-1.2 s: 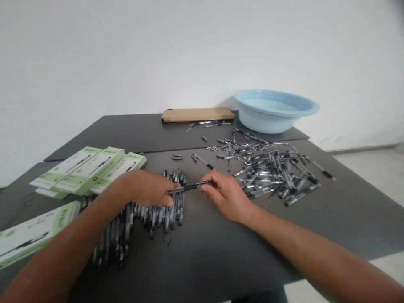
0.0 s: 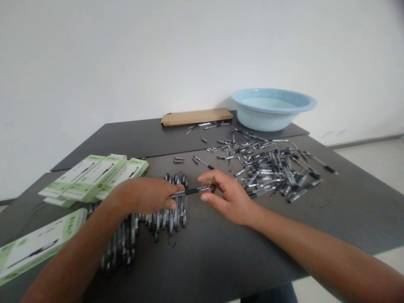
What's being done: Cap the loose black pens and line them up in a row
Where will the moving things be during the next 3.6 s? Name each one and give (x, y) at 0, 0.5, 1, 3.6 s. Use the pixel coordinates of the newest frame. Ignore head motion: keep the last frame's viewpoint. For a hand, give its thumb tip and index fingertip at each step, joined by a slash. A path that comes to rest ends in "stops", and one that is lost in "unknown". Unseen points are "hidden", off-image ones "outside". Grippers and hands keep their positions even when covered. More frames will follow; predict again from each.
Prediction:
black capped pen: (191, 191) (191, 190) (191, 191) (178, 204)
left hand: (173, 207)/(182, 196) (176, 206)/(185, 189) (176, 205)/(185, 187) (167, 205)/(175, 176)
right hand: (202, 198)/(200, 185) (205, 196)/(201, 180) (214, 178)/(198, 185) unknown

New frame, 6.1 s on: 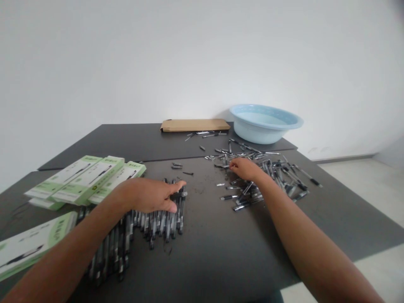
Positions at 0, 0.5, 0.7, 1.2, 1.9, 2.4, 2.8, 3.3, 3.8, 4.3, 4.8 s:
clear pen barrel with black grip: (178, 195) (179, 197) (180, 201) (182, 204) (175, 193) stops
left hand: (174, 208)/(182, 182) (175, 211)/(183, 185) (176, 213)/(184, 189) (177, 217)/(183, 197) (174, 203)/(177, 186) (175, 204)/(178, 188) (175, 204)/(177, 187) (174, 205)/(177, 188) (174, 205)/(177, 190) (172, 205)/(175, 188) (172, 205)/(175, 193)
right hand: (233, 168)/(231, 169) (230, 171)/(231, 170) (234, 172)/(235, 171) (242, 170)/(236, 170) (224, 169)/(223, 171) (221, 170)/(221, 172) (221, 172)/(219, 171) (222, 175)/(218, 174) (218, 182)/(213, 177) (227, 182)/(231, 178) (217, 181)/(223, 186)

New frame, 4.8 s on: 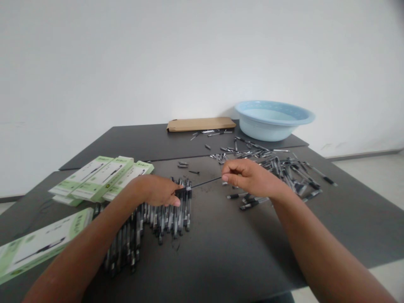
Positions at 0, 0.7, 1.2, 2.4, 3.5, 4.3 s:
thin pen ink refill: (206, 182) (192, 192) hidden hidden hidden hidden
left hand: (179, 202)/(181, 191) (179, 206)/(181, 199) (178, 202)/(180, 195) (177, 206)/(181, 196) (176, 207)/(172, 208) (177, 207)/(167, 214)
right hand: (222, 179)/(228, 184) (196, 195)/(197, 197) (210, 180)/(210, 176) (232, 153)/(232, 153) (222, 158)/(224, 154) (209, 177)/(211, 177)

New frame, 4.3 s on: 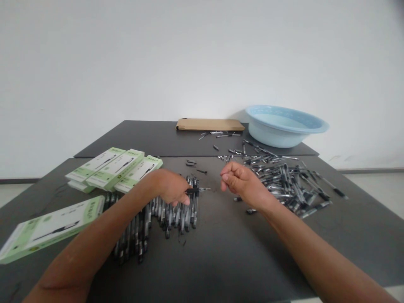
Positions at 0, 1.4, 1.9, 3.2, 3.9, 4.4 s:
small silver pen tip cone: (222, 175) (208, 192) stops
left hand: (187, 203)/(176, 209) (189, 204)/(183, 207) (190, 207)/(189, 202) (189, 207)/(187, 205) stops
right hand: (221, 176)/(223, 177) (210, 194)/(211, 193) (209, 197)/(211, 196) (208, 201)/(207, 193) (209, 200)/(208, 192) (207, 205)/(206, 192)

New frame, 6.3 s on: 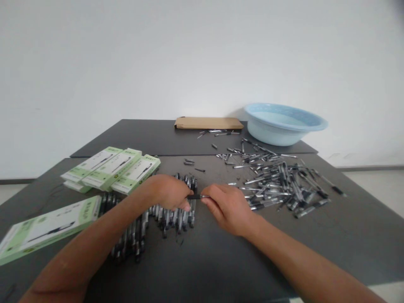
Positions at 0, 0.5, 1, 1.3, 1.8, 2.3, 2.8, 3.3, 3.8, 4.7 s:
clear pen barrel with black grip: (194, 197) (193, 196) (191, 193) (191, 192) (191, 191) (189, 190) (191, 190) (191, 192) (191, 194) (186, 178)
small silver pen tip cone: (203, 197) (205, 195) (202, 191) (202, 192) (202, 190) (200, 187) hidden hidden hidden hidden
clear pen cap: hidden hidden (218, 178) (216, 178) (220, 178) (215, 182) (208, 188) (206, 190) (202, 193) (195, 176)
left hand: (188, 208)/(187, 203) (185, 208)/(185, 204) (184, 205)/(182, 206) (184, 204)/(183, 205) (184, 203)/(181, 203) (183, 201)/(180, 203) (183, 202)/(184, 201) (185, 204)/(186, 201) (184, 203)/(188, 196) (180, 188)/(186, 175)
right hand: (203, 201)/(204, 200) (216, 189)/(211, 181) (214, 180)/(212, 178) (216, 180)/(210, 180) (221, 174)/(221, 177) (220, 179)/(219, 179) (214, 188)/(213, 186) (207, 195)/(206, 190) (207, 199)/(205, 195) (207, 172)/(208, 169)

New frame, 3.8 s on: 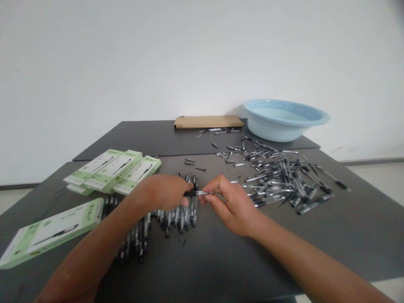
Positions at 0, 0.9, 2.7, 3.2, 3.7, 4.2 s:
clear pen barrel with black grip: (191, 194) (186, 178) hidden (192, 184) stops
clear pen cap: (201, 193) (195, 175) hidden (201, 182) (201, 184) (201, 185)
small black pen clip: (201, 169) (200, 169) (206, 173) (205, 179) (203, 182) (202, 184)
left hand: (185, 203)/(189, 196) (180, 188)/(186, 175) unknown
right hand: (207, 198)/(205, 195) (207, 171)/(208, 168) (213, 174)/(213, 173) (210, 177)/(210, 178) (207, 182)/(207, 182) (208, 187)/(206, 178)

